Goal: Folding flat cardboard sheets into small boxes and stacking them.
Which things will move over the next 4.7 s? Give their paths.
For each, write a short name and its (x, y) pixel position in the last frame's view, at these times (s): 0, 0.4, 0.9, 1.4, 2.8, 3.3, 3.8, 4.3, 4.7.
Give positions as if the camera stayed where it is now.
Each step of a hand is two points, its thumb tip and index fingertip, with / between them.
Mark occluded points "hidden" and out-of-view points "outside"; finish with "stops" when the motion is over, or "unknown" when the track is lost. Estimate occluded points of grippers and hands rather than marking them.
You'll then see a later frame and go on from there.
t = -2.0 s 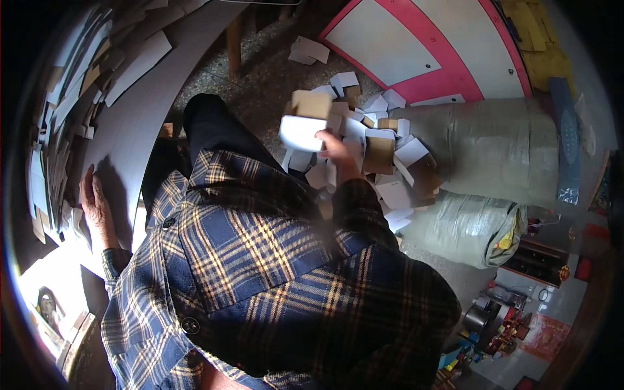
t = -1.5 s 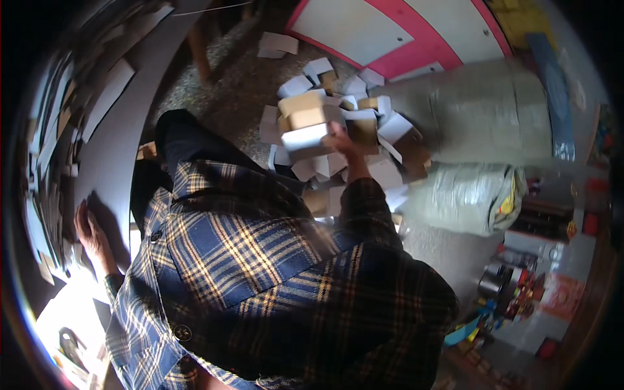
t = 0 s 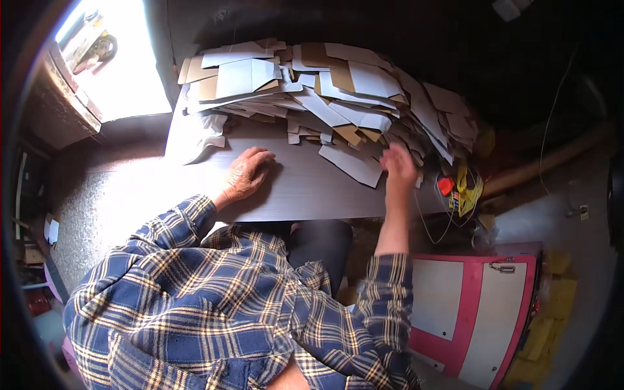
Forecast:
white cardboard folding box: (359, 82) (359, 82) (360, 80) (311, 141) (297, 166) (311, 154) (306, 153) (309, 150) (311, 148)
left hand: (263, 170)/(272, 155) (267, 171)/(274, 159) (269, 171)/(275, 162) (258, 161)/(262, 154) (262, 177)/(270, 171) (268, 170)/(275, 163) (264, 168)/(272, 163) (253, 161)/(270, 148) (256, 163)/(271, 143)
right hand: (388, 155)/(391, 145) (376, 93)/(376, 89) (366, 86)/(373, 78) (336, 186)/(340, 172) (329, 155)/(345, 135) (344, 158)/(346, 139) (336, 161)/(343, 134) (319, 169)/(322, 157) (308, 176)/(319, 159)

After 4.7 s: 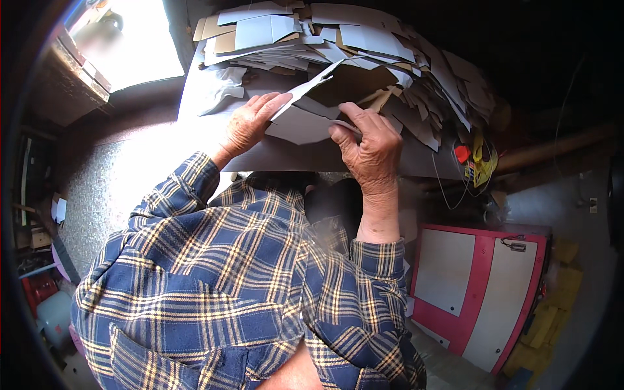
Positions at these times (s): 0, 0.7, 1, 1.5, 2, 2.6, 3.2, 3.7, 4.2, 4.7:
white cardboard folding box: (331, 99) (308, 109) (295, 114) (294, 117) (294, 120) (297, 119) (296, 118) (295, 118) (297, 120) (300, 127)
left hand: (269, 116)/(286, 94) (268, 125)/(288, 97) (254, 146)/(275, 119) (300, 100)/(299, 94) (305, 110)/(293, 105) (296, 107)/(308, 95) (298, 106)/(310, 84) (298, 100)/(298, 56) (301, 92)/(310, 82) (305, 151)/(308, 104)
right hand: (328, 129)/(342, 110) (323, 128)/(331, 123) (311, 139)/(323, 137) (313, 145)/(322, 136) (304, 139)/(317, 111) (307, 130)/(325, 94) (309, 121)/(327, 89) (310, 126)/(319, 109) (310, 129)/(317, 117) (316, 130)/(337, 103)

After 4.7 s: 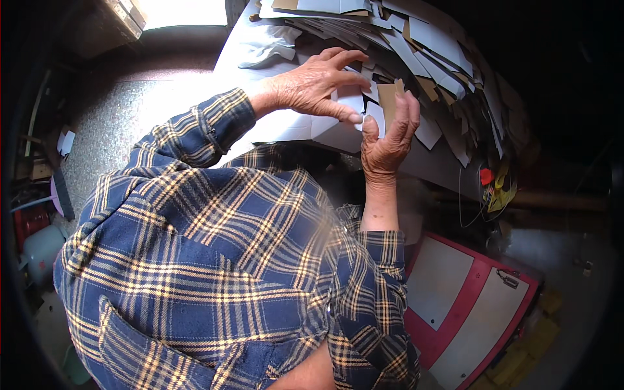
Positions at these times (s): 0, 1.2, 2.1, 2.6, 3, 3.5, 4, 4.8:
white cardboard folding box: (353, 105) (356, 114) (359, 117) (359, 123) (356, 115) (360, 114) (363, 94) (357, 90)
left hand: (353, 131)/(364, 85) (354, 152)/(386, 89) (351, 157)/(387, 103) (349, 161)/(393, 118) (348, 152)/(387, 99) (353, 152)/(391, 88) (368, 122)/(395, 50) (364, 111)/(392, 48)
right hand: (368, 113)/(399, 94) (367, 117)/(388, 100) (376, 120)/(389, 105) (369, 121)/(383, 118) (368, 121)/(379, 118) (370, 119)/(385, 114) (376, 157)/(393, 98) (341, 250)/(362, 237)

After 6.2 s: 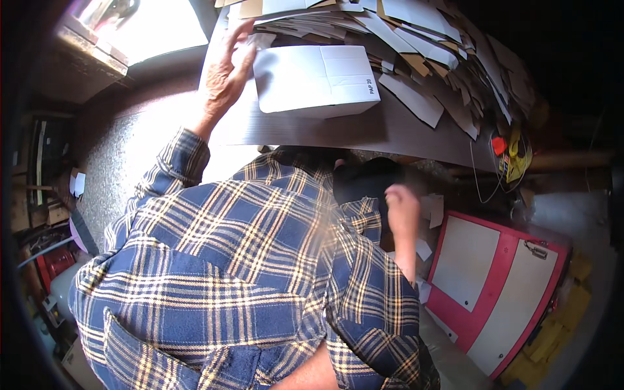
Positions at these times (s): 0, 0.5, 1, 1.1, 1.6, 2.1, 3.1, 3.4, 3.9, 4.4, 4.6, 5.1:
white cardboard folding box: (320, 80) (339, 86) (356, 86) (356, 83) (354, 81) (366, 86) (349, 77) (409, 119) (436, 310) hidden hidden hidden
left hand: (256, 48)/(250, 22) (308, 55)/(318, 45) (372, 67)/(384, 14) (337, 80)/(337, 4) (322, 123)/(324, 48) (331, 123)/(339, 55) (315, 120)/(315, 80) (317, 113)/(324, 67) (310, 101)/(324, 72) (302, 107)/(313, 79) (304, 116)/(317, 86) (307, 123)/(322, 92)
right hand: (391, 193)/(390, 187) (353, 112)/(383, 82) (358, 129)/(398, 80) (352, 129)/(396, 82) (340, 136)/(378, 86) (348, 135)/(368, 106) (339, 132)/(347, 115) (389, 150)/(406, 133) (426, 309)/(426, 304) (393, 353)/(390, 352) (412, 296)/(411, 293) (518, 132)/(515, 124)

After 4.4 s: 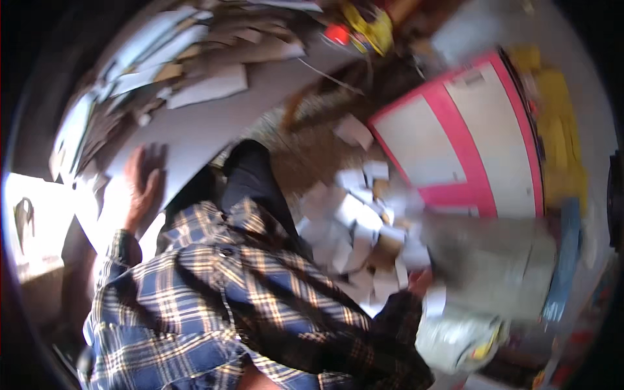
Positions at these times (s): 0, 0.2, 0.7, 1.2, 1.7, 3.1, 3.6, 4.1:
white cardboard folding box: outside outside outside outside outside (170, 157) (171, 151) (149, 136)
left hand: (155, 173)/(143, 148) (157, 179)/(145, 152) (161, 182)/(150, 153) (164, 193)/(153, 164) (164, 188)/(154, 161) (134, 160)/(143, 156) (156, 164)/(155, 150) (134, 142)/(134, 132)
right hand: (428, 266)/(425, 267) (392, 212)/(391, 210) (335, 6)/(332, 3) outside outside (226, 111)/(217, 106) (192, 117)/(176, 109) (153, 156)/(147, 144)

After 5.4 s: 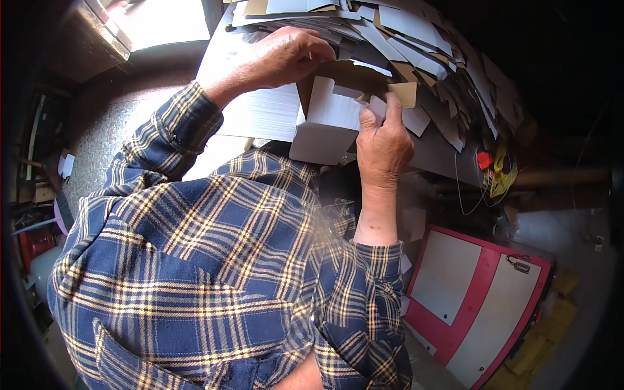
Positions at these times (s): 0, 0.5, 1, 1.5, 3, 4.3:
white cardboard folding box: (343, 107) (340, 108) (342, 103) (344, 103) (339, 107) (332, 112)
left hand: (320, 62)/(329, 59) (316, 62)/(337, 49) (318, 59)/(345, 50) (321, 67)/(350, 47) (325, 80)/(350, 48) (350, 88)/(346, 78)
right hand: (360, 111)/(383, 98) (358, 114)/(385, 91) (358, 110)/(385, 87) (366, 108)/(374, 89) (364, 106)/(362, 94) (359, 105)/(360, 101)

